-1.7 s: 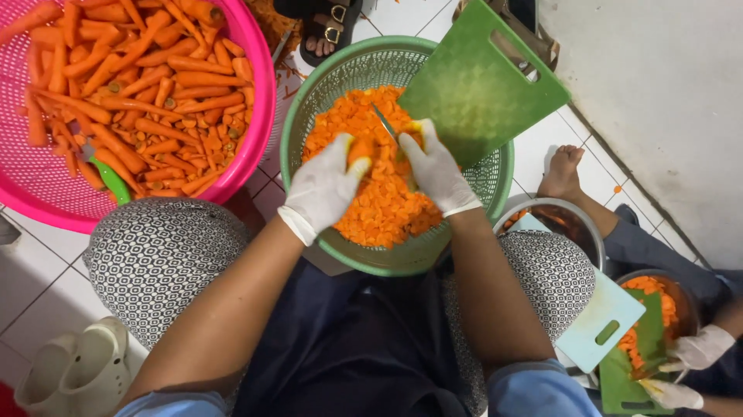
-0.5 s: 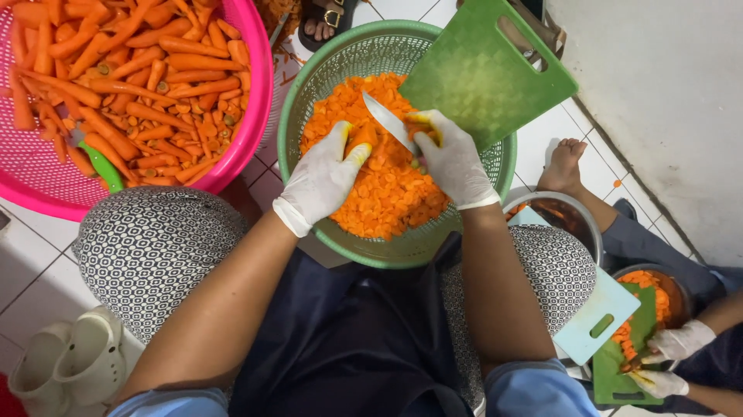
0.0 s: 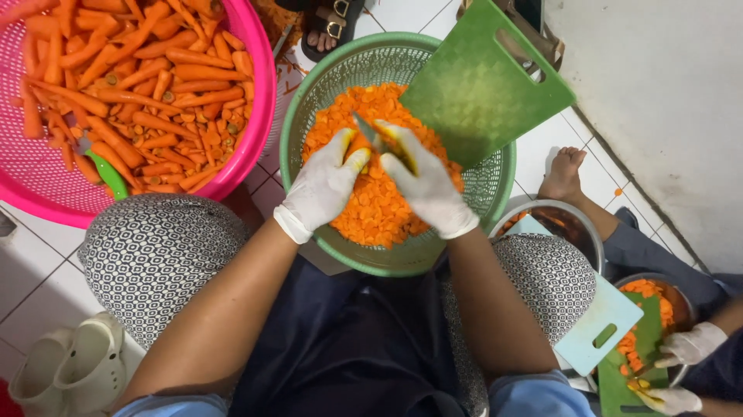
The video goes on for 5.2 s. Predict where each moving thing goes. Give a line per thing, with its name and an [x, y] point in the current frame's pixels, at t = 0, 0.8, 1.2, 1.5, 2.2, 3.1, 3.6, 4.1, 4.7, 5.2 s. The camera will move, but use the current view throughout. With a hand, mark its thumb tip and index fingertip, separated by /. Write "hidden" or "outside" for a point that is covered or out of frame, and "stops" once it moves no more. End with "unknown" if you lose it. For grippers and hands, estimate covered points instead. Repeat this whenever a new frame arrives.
small kitchen knife: [376, 140] [364, 140] [390, 126] [367, 149] [364, 152] [367, 151] [389, 136] [361, 149] stops
peeled carrot piece: [359, 146] [364, 157] [375, 168] [353, 156] [353, 161] [352, 157] [380, 177] [357, 165] stops
left hand: [367, 153]/[363, 139] [370, 164]/[368, 138] [382, 178]/[373, 155] [365, 155]/[365, 154] [365, 157]/[361, 152] [367, 151]/[362, 150] [385, 185]/[378, 164] [368, 170]/[365, 153] stops
right hand: [386, 158]/[380, 123] [374, 160]/[373, 136] [393, 139]/[390, 137] [378, 167]/[374, 121] [373, 170]/[371, 127] [376, 169]/[376, 121] [389, 149]/[388, 148] [371, 163]/[373, 137] [373, 165]/[373, 137] [370, 169]/[373, 131]

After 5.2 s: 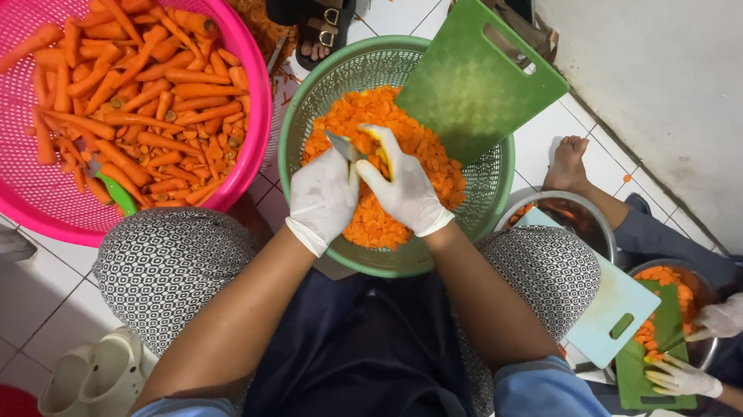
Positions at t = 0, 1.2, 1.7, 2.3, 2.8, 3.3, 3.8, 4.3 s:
small kitchen knife: [353, 154] [358, 150] [359, 149] [373, 133] [358, 141] [356, 151] [355, 150] [376, 131]
peeled carrot piece: [352, 168] [348, 156] [347, 152] [363, 161] [359, 161] [348, 161] [350, 162] [373, 167]
left hand: [360, 165]/[355, 157] [356, 156]/[357, 149] [356, 154]/[356, 138] [367, 164]/[370, 159] [365, 162]/[365, 156] [354, 161]/[353, 157] [359, 163]/[352, 154] [376, 178]/[366, 161]
right hand: [361, 168]/[360, 131] [364, 163]/[359, 126] [368, 158]/[363, 124] [381, 145]/[374, 139] [365, 159]/[364, 139] [365, 168]/[366, 129] [360, 166]/[360, 128] [378, 142]/[378, 138]

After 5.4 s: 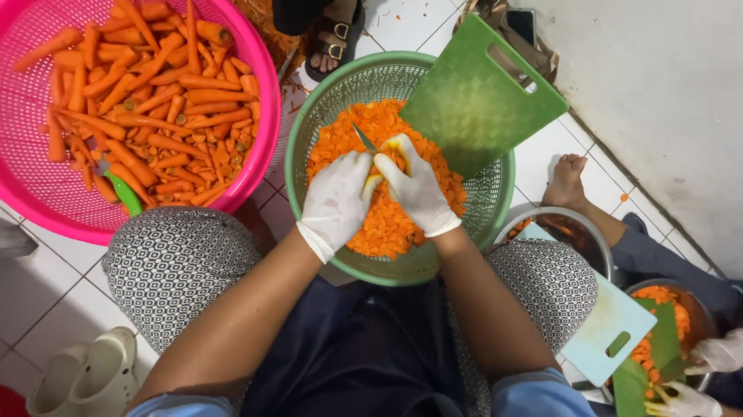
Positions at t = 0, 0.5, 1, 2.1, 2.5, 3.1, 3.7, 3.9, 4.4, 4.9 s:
small kitchen knife: [373, 151] [368, 154] [385, 142] [403, 152] [398, 141] [370, 155] [372, 156] [372, 153] [368, 159] [387, 142]
peeled carrot piece: [374, 170] [354, 157] [380, 170] [358, 155] [358, 152] [358, 160] [360, 160] [368, 165] [357, 167] [381, 172]
left hand: [383, 178]/[369, 166] [366, 161]/[360, 144] [382, 177]/[377, 162] [364, 154]/[367, 153] [358, 161]/[358, 149] [363, 160]/[367, 155] [366, 162]/[372, 152] [372, 168]/[378, 156] [367, 165]/[372, 159] [385, 183]/[381, 163]
right hand: [380, 159]/[382, 153] [380, 166]/[373, 132] [387, 153]/[383, 150] [408, 152]/[410, 149] [409, 146]/[400, 140] [376, 170]/[375, 132] [378, 170]/[374, 129] [382, 166]/[378, 140] [377, 175]/[375, 132] [393, 151]/[389, 151]

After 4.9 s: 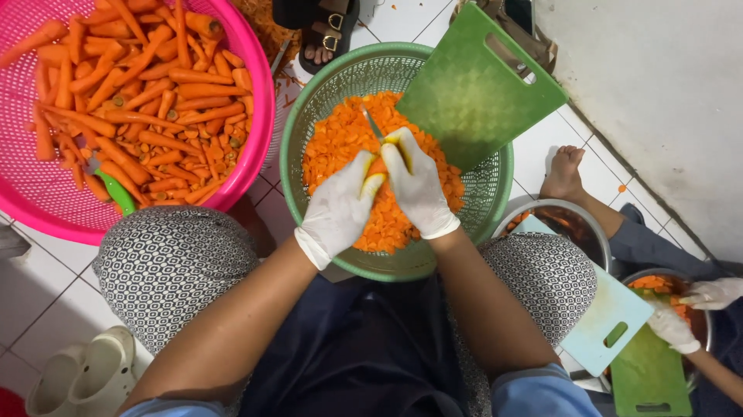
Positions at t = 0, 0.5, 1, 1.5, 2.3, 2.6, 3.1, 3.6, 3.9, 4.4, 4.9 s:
small kitchen knife: [381, 138] [377, 139] [363, 157] [370, 156] [365, 155] [363, 150] [363, 158] [379, 140] [364, 158] [368, 148] [361, 159]
peeled carrot piece: [376, 168] [375, 170] [359, 169] [358, 159] [355, 160] [360, 162] [353, 162] [373, 168] [354, 163] [367, 166] [361, 172]
left hand: [380, 179]/[375, 159] [381, 180]/[373, 164] [367, 172]/[366, 155] [366, 168]/[359, 149] [363, 164]/[364, 147] [369, 164]/[371, 154] [363, 161]/[371, 155] [377, 174]/[381, 176] [364, 160]/[374, 169] [371, 172]/[381, 176] [369, 171]/[373, 192]
right hand: [388, 146]/[383, 147] [382, 153]/[380, 151] [371, 172]/[372, 142] [381, 171]/[376, 132] [377, 168]/[372, 130] [375, 165]/[370, 135] [373, 175]/[370, 127] [383, 151]/[380, 151] [371, 172]/[367, 122] [375, 166]/[375, 148] [369, 174]/[369, 150]

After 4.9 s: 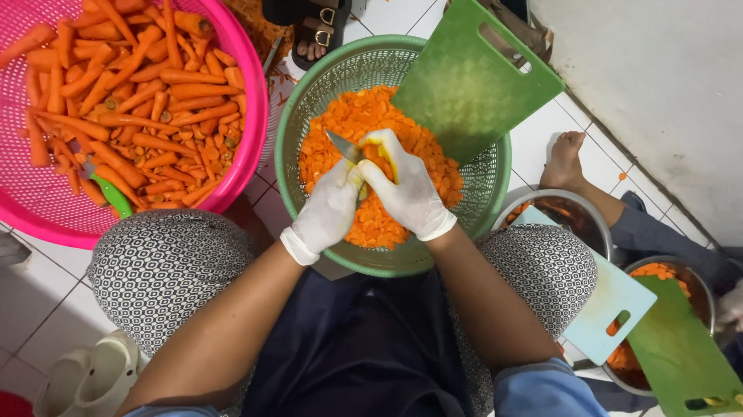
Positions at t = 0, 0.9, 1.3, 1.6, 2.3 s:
small kitchen knife: [353, 154] [349, 155] [358, 148] [373, 134] [360, 146]
left hand: [362, 167]/[368, 188] [363, 164]/[364, 192] [364, 176]/[357, 167] [364, 179]/[360, 171] [367, 180]/[363, 177]
right hand: [361, 169]/[361, 144] [359, 171]/[360, 149] [362, 165]/[372, 147] [376, 147]/[377, 144] [364, 162]/[371, 156]

